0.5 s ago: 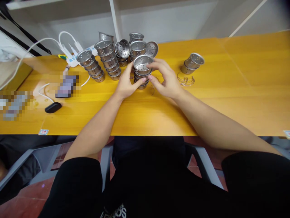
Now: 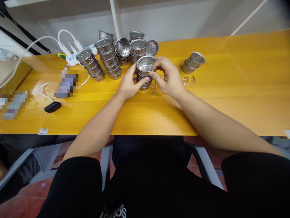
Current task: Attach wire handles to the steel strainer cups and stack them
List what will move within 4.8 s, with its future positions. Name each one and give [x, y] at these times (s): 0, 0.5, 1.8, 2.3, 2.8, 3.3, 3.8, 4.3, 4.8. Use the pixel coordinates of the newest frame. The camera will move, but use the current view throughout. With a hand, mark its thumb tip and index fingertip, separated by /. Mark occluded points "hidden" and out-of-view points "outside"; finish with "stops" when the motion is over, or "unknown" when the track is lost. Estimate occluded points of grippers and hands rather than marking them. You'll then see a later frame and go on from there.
stack of steel strainer cups: [145, 72] [146, 71] hidden [178, 43] stops
steel strainer cup: [196, 60] [196, 60] [196, 60] [196, 60] [194, 60] [179, 52] [147, 79] [142, 77] [143, 78]
left hand: [147, 77]/[144, 61] [146, 79]/[143, 61] [144, 81]/[142, 67] [144, 83]/[143, 70] [144, 83]/[143, 72] [144, 83]/[143, 69] [152, 89]/[150, 67] [148, 86]/[147, 68] [149, 88]/[146, 71]
right hand: [150, 76]/[145, 67] [143, 91]/[151, 50] unknown

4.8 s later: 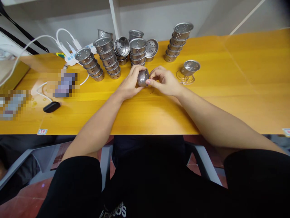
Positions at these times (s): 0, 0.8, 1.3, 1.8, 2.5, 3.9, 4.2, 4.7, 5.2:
steel strainer cup: [143, 78] [140, 77] [138, 79] [137, 80] [138, 80] [136, 83] stops
steel strainer cup: [190, 68] [190, 68] [190, 68] [190, 68] [188, 62] [145, 75] [142, 77] [143, 79] [136, 71]
left hand: [148, 88]/[146, 70] [142, 86]/[140, 68] [140, 87]/[137, 69] [139, 89]/[137, 70] [141, 89]/[138, 69] [153, 88]/[146, 65] [149, 88]/[144, 68] [151, 91]/[145, 71] [141, 79]/[133, 67]
right hand: [146, 84]/[150, 83] [152, 85]/[158, 81] [151, 87]/[147, 85] unknown

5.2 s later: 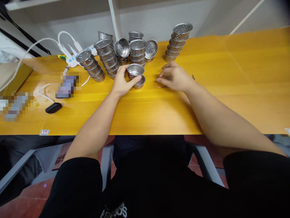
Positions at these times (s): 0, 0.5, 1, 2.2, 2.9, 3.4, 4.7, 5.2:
steel strainer cup: [135, 71] [138, 76] [139, 77] [139, 75] [141, 76] stops
steel strainer cup: [151, 49] [151, 49] [151, 49] [151, 49] [153, 50] [159, 52] [155, 45] [140, 72]
left hand: [141, 79]/[133, 67] [142, 84]/[136, 71] [143, 84]/[138, 71] [142, 84]/[137, 70] [141, 85]/[138, 73] [141, 85]/[137, 73] [143, 86]/[133, 62] [144, 86]/[140, 59]
right hand: [154, 81]/[155, 78] [156, 84]/[156, 80] [146, 86]/[141, 75] [149, 75]/[150, 65] [153, 60]/[151, 60] [154, 60]/[155, 59] [156, 56]/[156, 55] [140, 87]/[139, 75]

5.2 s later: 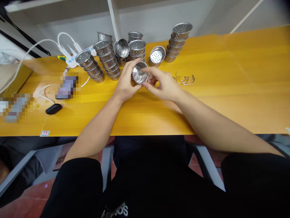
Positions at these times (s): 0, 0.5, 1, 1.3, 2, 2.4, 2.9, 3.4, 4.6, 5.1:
steel strainer cup: [140, 73] [142, 75] [143, 74] [142, 73] [142, 73] [134, 67] [140, 69] stops
steel strainer cup: [157, 56] [157, 56] [157, 56] [157, 56] [157, 56] [157, 56] [157, 56] [157, 56] [159, 61] [166, 47]
left hand: [144, 86]/[140, 60] [146, 85]/[144, 63] [145, 86]/[145, 62] [145, 85]/[145, 62] [147, 85]/[146, 63] [140, 79]/[131, 56] [141, 79]/[136, 63] [141, 81]/[136, 65] [142, 83]/[137, 66] [142, 80]/[134, 62]
right hand: [140, 87]/[139, 75] [138, 90]/[137, 75] [139, 83]/[142, 78] [138, 84]/[142, 80] [142, 83]/[142, 80] [144, 80]/[148, 76] [146, 80]/[146, 70] [145, 79]/[145, 75] [155, 68]/[160, 66] [160, 59]/[159, 60]

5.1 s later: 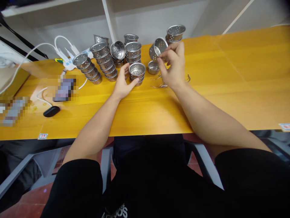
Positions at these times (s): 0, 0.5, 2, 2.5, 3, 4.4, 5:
steel strainer cup: [158, 49] [138, 71] [137, 72] [127, 63] [134, 63] [137, 66] [137, 66]
steel strainer cup: [154, 67] [154, 67] [154, 67] [154, 67] [154, 67] [154, 67] [153, 74]
left hand: [139, 81]/[131, 64] [144, 86]/[137, 58] [139, 79]/[139, 61] [129, 75]/[121, 58] [134, 75]/[127, 57] [137, 78]/[132, 62] [136, 79]/[130, 63]
right hand: [155, 60]/[155, 61] [135, 86]/[137, 84] [144, 77]/[148, 74] [147, 92]/[150, 87] [142, 84]/[139, 60] [150, 73]/[149, 66] [149, 79]/[154, 78]

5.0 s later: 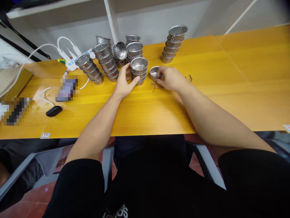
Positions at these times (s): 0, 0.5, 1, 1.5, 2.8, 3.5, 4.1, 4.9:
steel strainer cup: [155, 74] [157, 74] [161, 57] [142, 72] [126, 62] [127, 62] [132, 64] [135, 67]
left hand: [137, 79]/[132, 63] [136, 78]/[131, 64] [137, 79]/[131, 56] [146, 88]/[143, 64] [133, 71]/[121, 54] [123, 69]/[124, 63] [131, 72]/[130, 58] [136, 77]/[135, 63]
right hand: [151, 80]/[156, 78] [151, 81]/[156, 81] [152, 67]/[159, 67] [148, 85]/[148, 83] [147, 81]/[150, 74] [142, 88]/[139, 68] [139, 92]/[135, 65] [142, 91]/[135, 69]

